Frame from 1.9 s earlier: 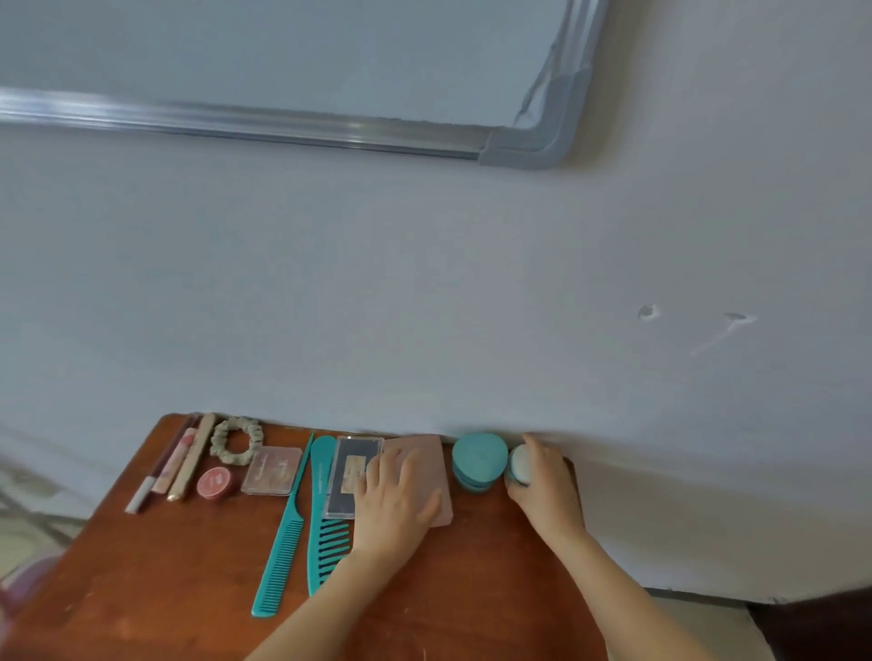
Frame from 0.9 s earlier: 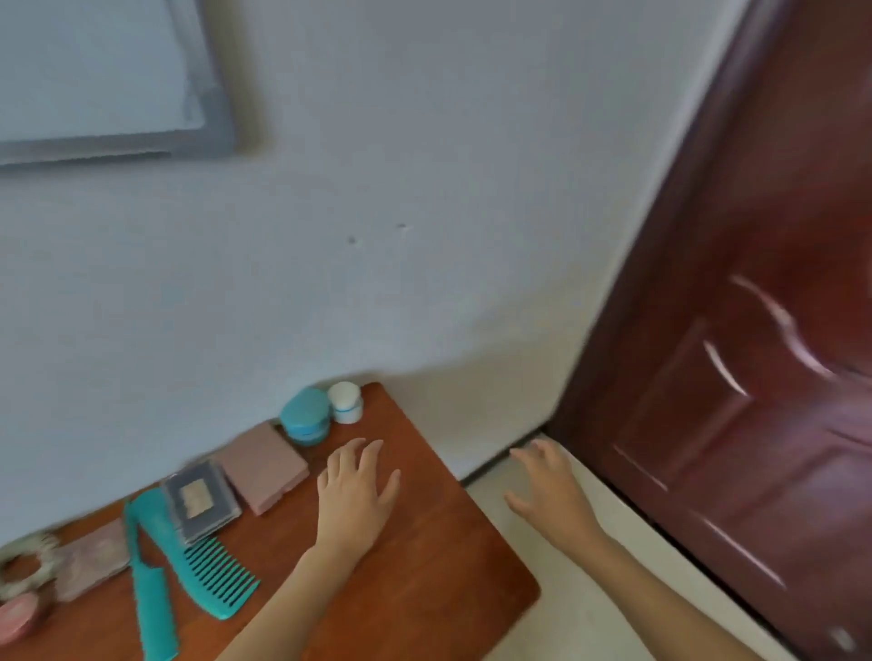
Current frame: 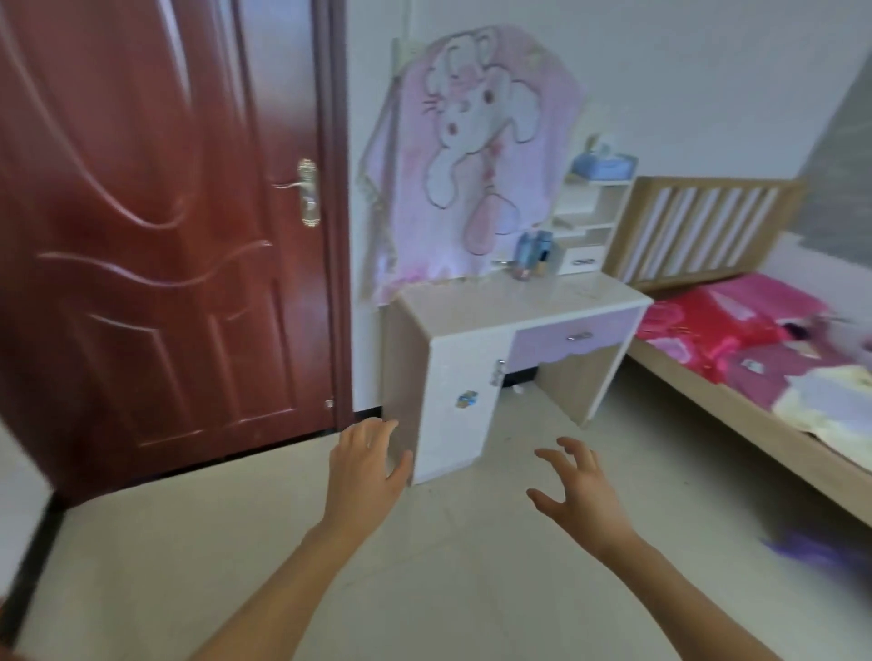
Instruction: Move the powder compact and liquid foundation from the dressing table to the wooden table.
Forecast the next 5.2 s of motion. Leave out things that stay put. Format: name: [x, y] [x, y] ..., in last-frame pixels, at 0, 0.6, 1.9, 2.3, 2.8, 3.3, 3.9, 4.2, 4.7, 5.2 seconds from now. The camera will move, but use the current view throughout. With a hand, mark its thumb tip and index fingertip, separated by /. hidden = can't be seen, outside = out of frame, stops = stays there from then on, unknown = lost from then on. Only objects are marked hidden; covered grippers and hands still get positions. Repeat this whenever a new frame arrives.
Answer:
round pink powder compact: [520, 271] [520, 271] [520, 271] [520, 271] [520, 271] [521, 270] [515, 280] [517, 280] [516, 278] [507, 296]
foundation bottle with black cap: [541, 264] [541, 264] [541, 264] [541, 264] [541, 264] [540, 262] [532, 273] [534, 276] [531, 267] [521, 273]
left hand: [408, 447]/[391, 427] [616, 434]/[601, 410] [617, 302]/[604, 296] [553, 276]/[542, 271] [536, 275]/[525, 271] [530, 266]/[517, 260] [527, 278]/[512, 267] [530, 277]/[514, 267] [531, 275]/[513, 264] [522, 291]/[504, 281]
right hand: [525, 486]/[533, 444] [731, 480]/[733, 444] [664, 314]/[660, 301] [601, 281]/[598, 270] [567, 273]/[563, 265] [547, 256]/[543, 253] [534, 273]/[535, 263] [535, 273]/[541, 269] [537, 263]/[531, 256] [527, 272]/[529, 261]

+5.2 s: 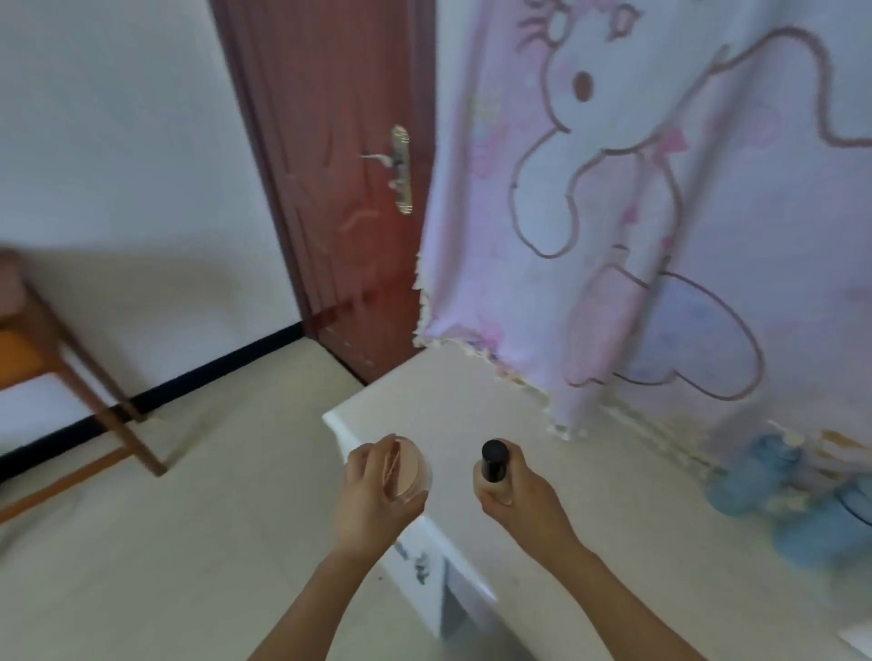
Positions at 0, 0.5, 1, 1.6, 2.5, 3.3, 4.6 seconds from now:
round pink powder compact: [405, 470] outside outside outside outside outside outside
foundation bottle with black cap: [493, 470] [99, 524] outside outside outside outside outside
left hand: [420, 493]/[395, 437] outside outside outside outside outside outside
right hand: [473, 477]/[485, 459] [89, 557]/[91, 509] outside outside outside outside outside

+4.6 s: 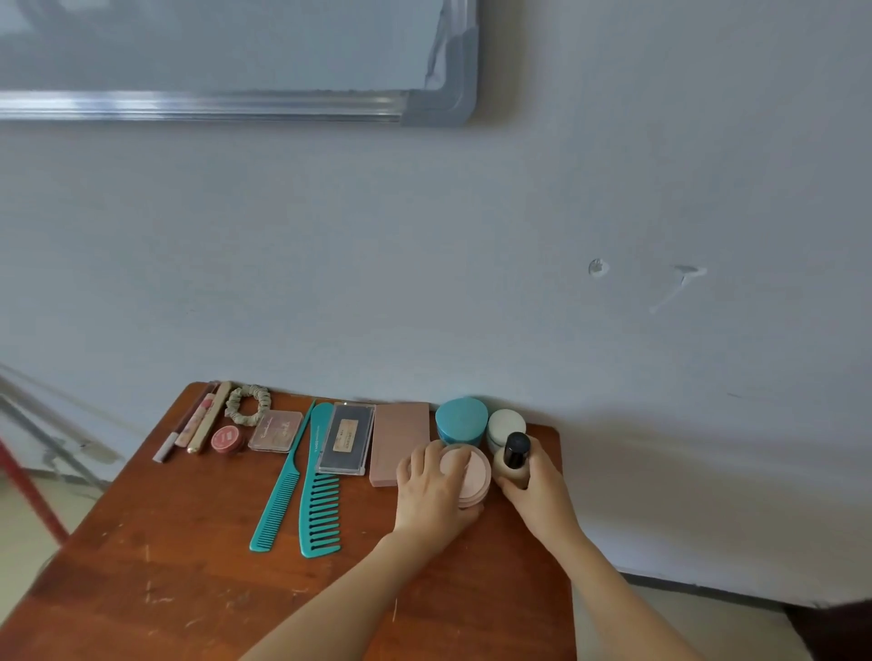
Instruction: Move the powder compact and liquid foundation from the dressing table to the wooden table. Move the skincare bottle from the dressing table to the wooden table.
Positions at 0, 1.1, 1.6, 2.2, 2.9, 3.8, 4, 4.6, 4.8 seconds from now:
left hand: [479, 496]/[464, 448] outside unknown
right hand: [492, 471]/[501, 444] outside unknown

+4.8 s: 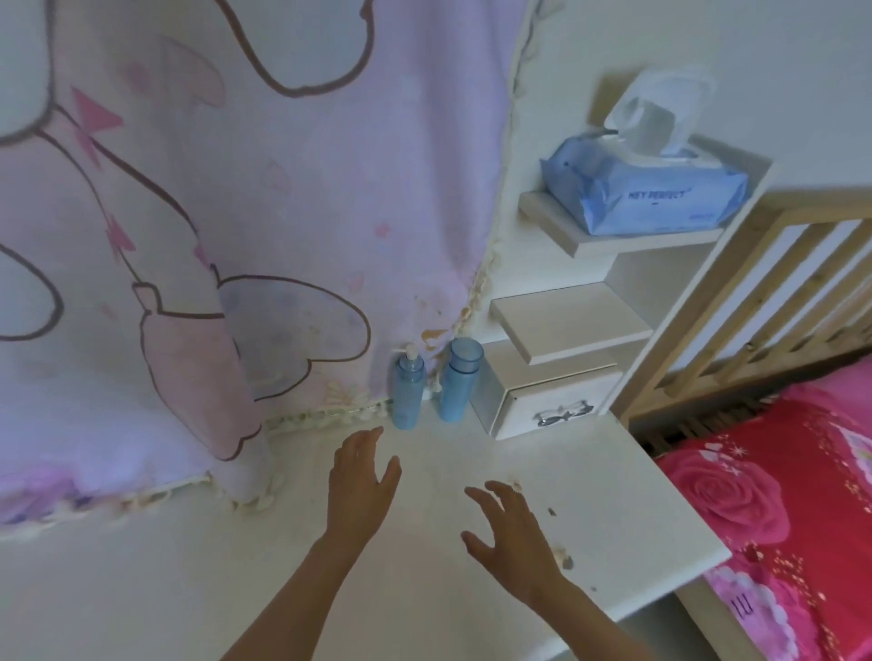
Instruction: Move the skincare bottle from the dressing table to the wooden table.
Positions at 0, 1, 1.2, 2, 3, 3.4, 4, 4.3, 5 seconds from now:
blue pump bottle: [407, 388] [408, 381] [408, 382] [340, 445] hidden hidden hidden hidden hidden
blue skincare bottle with flat cap: [458, 379] [456, 376] [455, 377] [413, 418] hidden hidden hidden hidden hidden
left hand: [390, 457]/[375, 426] [421, 385]/[397, 367] [421, 384]/[397, 370] [353, 445]/[326, 431] unknown
right hand: [459, 525]/[461, 477] [446, 383]/[452, 351] [445, 378]/[450, 349] [398, 436]/[403, 375] unknown

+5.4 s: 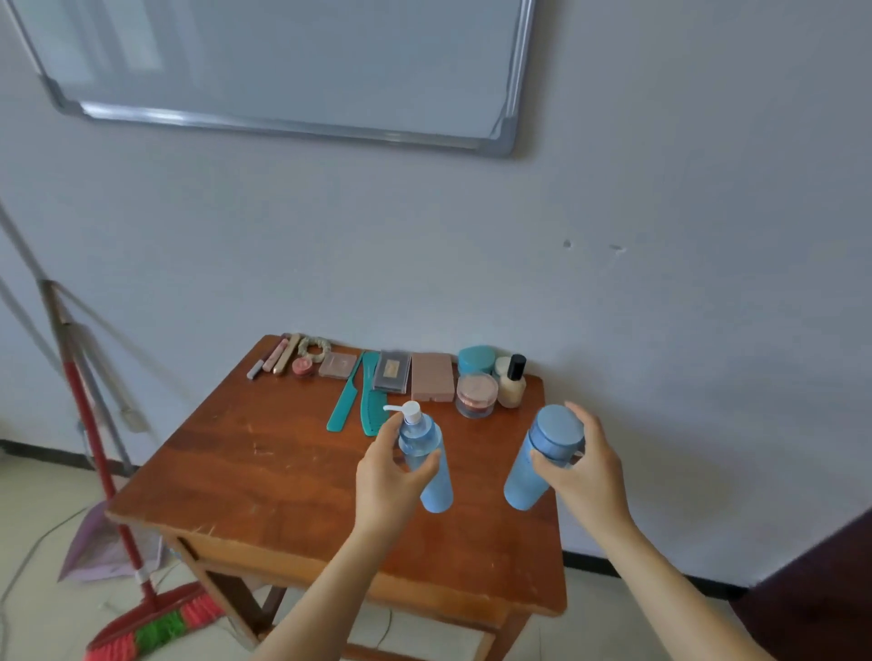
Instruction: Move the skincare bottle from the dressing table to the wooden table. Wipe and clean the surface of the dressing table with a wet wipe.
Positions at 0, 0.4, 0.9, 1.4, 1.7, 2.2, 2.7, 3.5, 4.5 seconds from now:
blue pump bottle: [425, 457] [433, 382] [440, 374] [438, 377] [437, 381] [437, 381] [437, 381] hidden hidden
blue skincare bottle with flat cap: [544, 455] [519, 379] [512, 378] [511, 381] [512, 382] [513, 386] [513, 386] hidden hidden
left hand: [434, 452]/[407, 414] [442, 381]/[421, 354] [448, 376]/[432, 351] [448, 381]/[432, 353] [439, 393]/[420, 353] [402, 418]/[392, 399] [411, 432]/[420, 420] outside unknown
right hand: [527, 455]/[558, 401] [504, 382]/[522, 345] [498, 383]/[516, 346] [495, 383]/[520, 347] [496, 379]/[524, 348] [509, 426]/[538, 404] [479, 460]/[497, 450] unknown

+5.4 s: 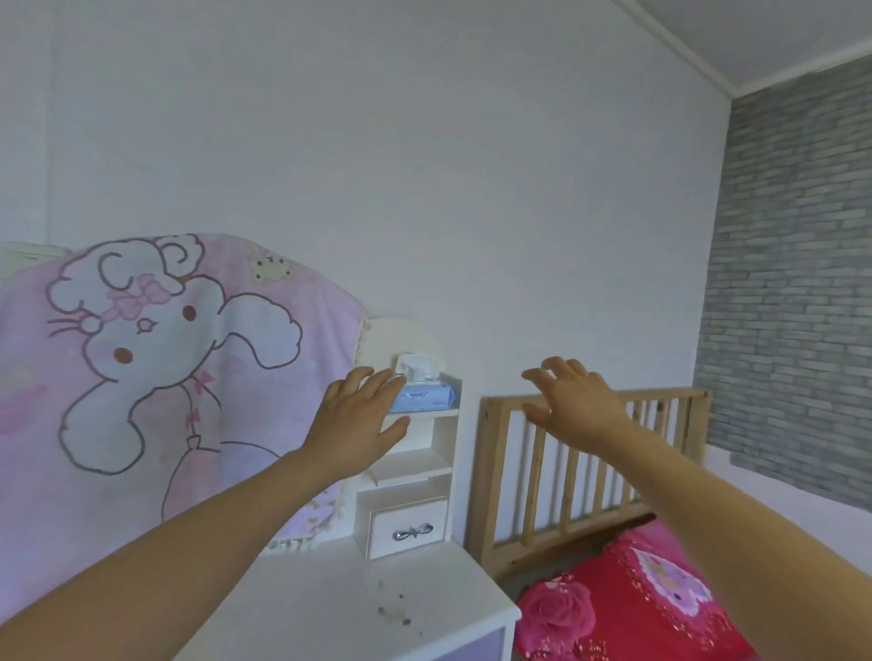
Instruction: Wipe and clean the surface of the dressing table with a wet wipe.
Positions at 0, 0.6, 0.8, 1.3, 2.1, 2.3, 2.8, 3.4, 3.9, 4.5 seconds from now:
white wet wipe: [416, 373] [416, 373] [416, 373] [411, 378] [423, 367] [429, 329] [438, 339] [377, 395] [386, 492] [455, 561]
left hand: [406, 411]/[401, 369] [392, 379]/[387, 360] [400, 387]/[394, 372] [409, 384]/[395, 376] [408, 387]/[393, 375] [409, 388]/[393, 376] [420, 368]/[405, 351] [351, 384]/[362, 379] [355, 482]/[367, 473] [383, 596]/[383, 591]
right hand: [521, 400]/[521, 364] [457, 378]/[457, 364] [450, 395]/[447, 384] [419, 373]/[410, 367] [429, 343]/[426, 348] [440, 307]/[439, 310] [443, 312]/[446, 317] [391, 375]/[395, 378] [400, 475]/[403, 471] [462, 545]/[462, 542]

